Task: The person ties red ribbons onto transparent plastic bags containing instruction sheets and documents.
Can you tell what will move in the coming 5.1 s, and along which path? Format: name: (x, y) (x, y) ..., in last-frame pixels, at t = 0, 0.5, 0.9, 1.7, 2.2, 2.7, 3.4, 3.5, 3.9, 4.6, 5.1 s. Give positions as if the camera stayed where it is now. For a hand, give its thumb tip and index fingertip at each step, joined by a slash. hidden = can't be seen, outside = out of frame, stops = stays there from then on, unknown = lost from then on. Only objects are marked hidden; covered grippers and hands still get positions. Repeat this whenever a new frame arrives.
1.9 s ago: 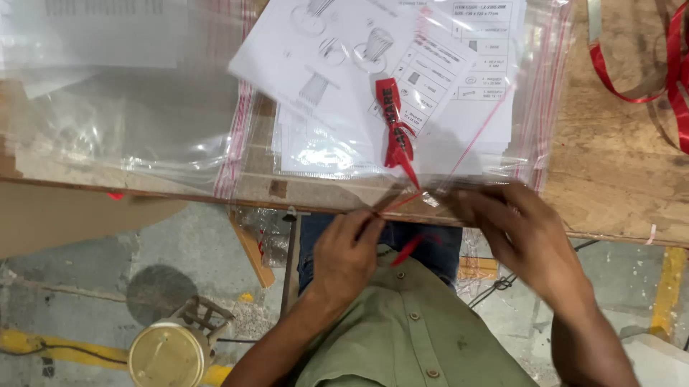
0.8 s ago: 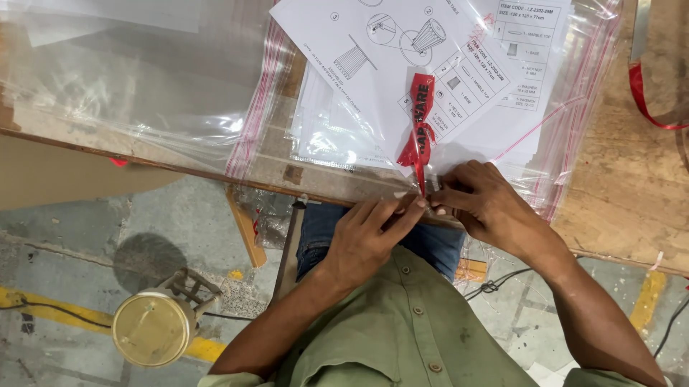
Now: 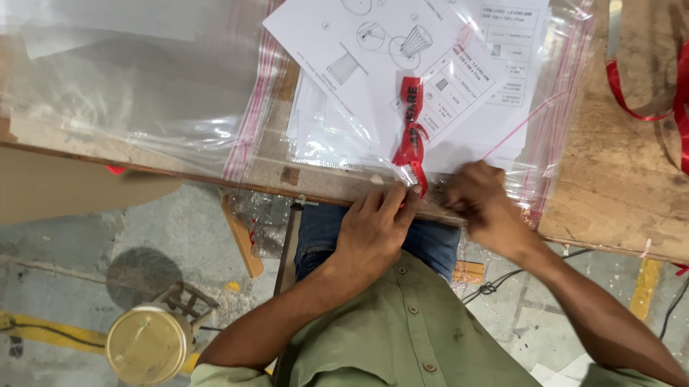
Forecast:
clear plastic bag with instruction sheet: (385, 62) (443, 67) (475, 58) (461, 78) (465, 82) (466, 85) (485, 83) (484, 80) (478, 79) (503, 81) (493, 82)
red hardware packet with ribbon: (410, 125) (434, 130) (460, 125) (450, 135) (459, 138) (465, 141) (476, 144) (474, 142) (460, 142) (484, 143) (476, 141)
left hand: (394, 224)/(415, 188) (393, 224)/(419, 191) (412, 220)/(434, 190) (399, 215)/(443, 204) (424, 204)/(446, 194) (425, 208)/(441, 193) (432, 207)/(446, 190) (433, 199)/(439, 183) (423, 176)/(413, 182) (449, 209)/(452, 161) (442, 186)/(445, 177)
right hand: (461, 208)/(460, 196) (675, 328)/(660, 319) (541, 343)/(526, 316) (590, 142)/(575, 141) (604, 140)/(580, 135) (603, 138)/(581, 136) (605, 161)/(584, 159) (602, 164)/(581, 164) (592, 189)/(573, 166) (593, 166)/(586, 168) (588, 168)/(581, 162)

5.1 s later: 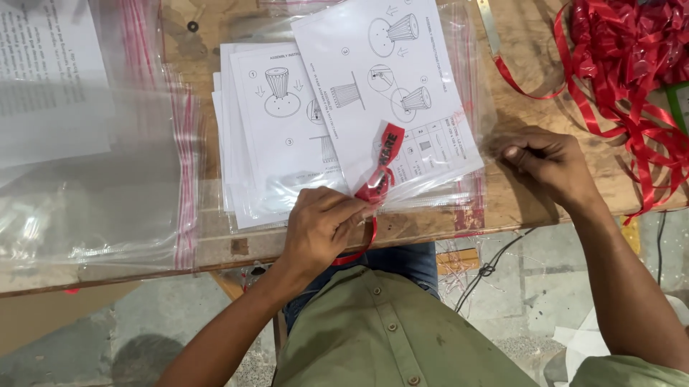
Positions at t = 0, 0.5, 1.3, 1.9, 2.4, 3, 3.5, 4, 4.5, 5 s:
clear plastic bag with instruction sheet: (388, 102) (389, 102) (391, 101) (393, 98) (397, 87) (393, 92) (389, 84) (402, 89) (437, 74) (349, 30)
red hardware packet with ribbon: (382, 164) (380, 169) (380, 171) (381, 168) (387, 148) (387, 152) (384, 150) (396, 145) (410, 132) (276, 114)
left hand: (365, 215)/(365, 206) (360, 195)/(350, 199) (350, 192)/(342, 201) (343, 192)/(328, 185) (421, 210)/(410, 155) (423, 211)/(407, 155) (419, 208)/(412, 160) (425, 211)/(414, 154) (423, 197)/(402, 137) (236, 197)/(203, 176)
right hand: (508, 152)/(501, 147) (500, 153)/(501, 150) (500, 164)/(507, 163) (514, 156)/(526, 149) (415, 196)/(431, 146) (478, 122)/(477, 107) (417, 185)/(422, 142) (486, 159)/(492, 127) (510, 104)/(519, 99) (387, 78)/(387, 66)

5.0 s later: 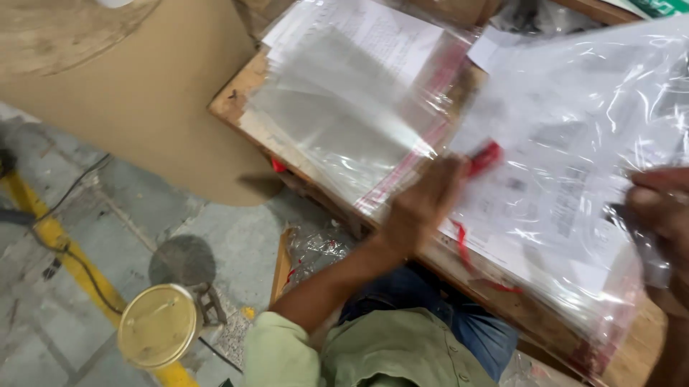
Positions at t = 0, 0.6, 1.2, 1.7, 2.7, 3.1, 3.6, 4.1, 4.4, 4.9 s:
clear plastic bag with instruction sheet: (576, 151) (363, 107) (397, 73) stops
red hardware packet with ribbon: (476, 163) (314, 131) (305, 132) (314, 108) stops
clear plastic bag with instruction sheet: hidden (527, 200) (527, 200) (527, 200) (527, 200) (527, 200) (527, 200) (534, 196) (523, 194) (542, 193)
red hardware packet with ribbon: hidden hidden hidden hidden hidden outside outside outside outside (596, 274)
left hand: (441, 185)/(457, 156) (283, 142)/(296, 94) (250, 175)/(244, 172) (224, 190)/(226, 169) (548, 290)/(582, 287) (543, 284)/(578, 282) (557, 282)/(588, 275) (609, 288)/(599, 259) (588, 264)/(580, 258) (595, 249)/(596, 245)
right hand: (620, 188)/(625, 182) (501, 232)/(491, 220) (475, 254)/(468, 244) (538, 278)/(538, 268) outside outside outside outside outside (610, 277)/(590, 266)

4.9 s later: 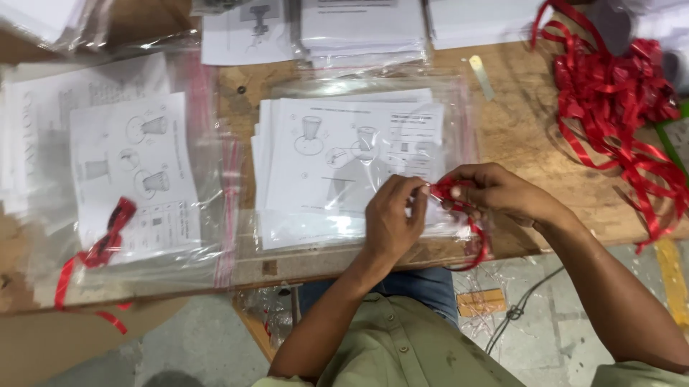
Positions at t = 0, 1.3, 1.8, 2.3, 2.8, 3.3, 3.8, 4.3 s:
clear plastic bag with instruction sheet: (361, 161) (351, 163) (350, 166) (348, 162) (345, 159) (340, 152) (345, 150) (336, 154)
red hardware packet with ribbon: (447, 193) (377, 212) (366, 212) (378, 211) (380, 206) (378, 202) (381, 199) (368, 207)
left hand: (424, 188)/(423, 183) (453, 260)/(446, 204) (441, 242)/(430, 187) (432, 261)/(420, 204) (427, 275)/(451, 239) (403, 277)/(433, 249) (417, 261)/(444, 235) (415, 262)/(435, 249)
right hand: (456, 191)/(441, 188) (439, 172)/(437, 164) (432, 169)/(428, 173) (455, 215)/(453, 204) (405, 324)/(408, 317) (423, 288)/(428, 282) (442, 256)/(451, 245) (390, 339)/(399, 332)

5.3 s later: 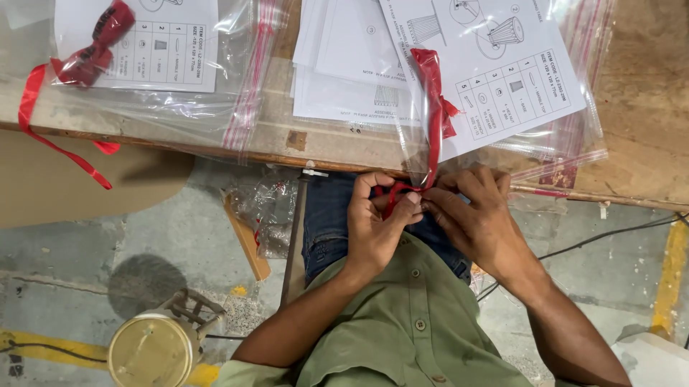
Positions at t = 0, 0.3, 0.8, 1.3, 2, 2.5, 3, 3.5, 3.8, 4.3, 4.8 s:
clear plastic bag with instruction sheet: (484, 59) (483, 63) (503, 76) (513, 72) (524, 70) (514, 61) (522, 54) (504, 54) (502, 56) (498, 63) (504, 50)
red hardware packet with ribbon: (434, 99) (433, 102) (442, 111) (449, 106) (461, 104) (454, 108) (462, 105) (456, 103) (450, 109) (472, 119) (447, 91)
left hand: (413, 198)/(395, 182) (414, 196)/(394, 175) (400, 191)/(372, 171) (383, 205)/(375, 167) (426, 172)/(427, 161) (431, 136)/(420, 137) (433, 132)/(423, 130) (425, 135)/(410, 150) (413, 142)/(399, 131) (427, 135)/(442, 111) (503, 173)/(480, 104)
right hand: (432, 216)/(427, 193) (425, 219)/(425, 192) (502, 224)/(517, 209) (677, 358)/outside (581, 196)/(576, 175) (593, 145)/(591, 149) (597, 135)/(598, 147) (584, 123)/(595, 141) (584, 128)/(608, 132) (579, 137)/(599, 145) (576, 129)/(599, 136)

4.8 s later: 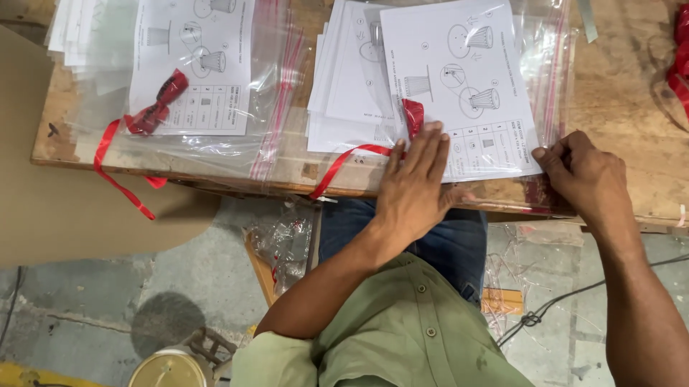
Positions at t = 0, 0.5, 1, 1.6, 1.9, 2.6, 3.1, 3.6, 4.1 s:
clear plastic bag with instruction sheet: (461, 91) (465, 100) (459, 93) (434, 86) (432, 88) (436, 93) (438, 83) (457, 80) (475, 95)
red hardware packet with ribbon: (415, 127) (420, 144) (417, 142) (399, 138) (398, 141) (395, 139) (393, 125) (405, 136) (424, 137)
left hand: (469, 193)/(443, 136) (424, 195)/(378, 138) (383, 175)/(370, 130) (364, 161)/(366, 149) (363, 163)/(368, 150) (356, 182)/(359, 169) (448, 207)/(403, 135) (444, 213)/(428, 145) (480, 223)/(467, 148)
right hand: (537, 152)/(561, 158) (542, 153)/(562, 156) (481, 166)/(482, 144) (388, 157)/(385, 143) (389, 158)/(387, 148) (383, 159)/(387, 147) (415, 121)/(420, 103) (445, 169)/(465, 130) (475, 173)/(482, 137)

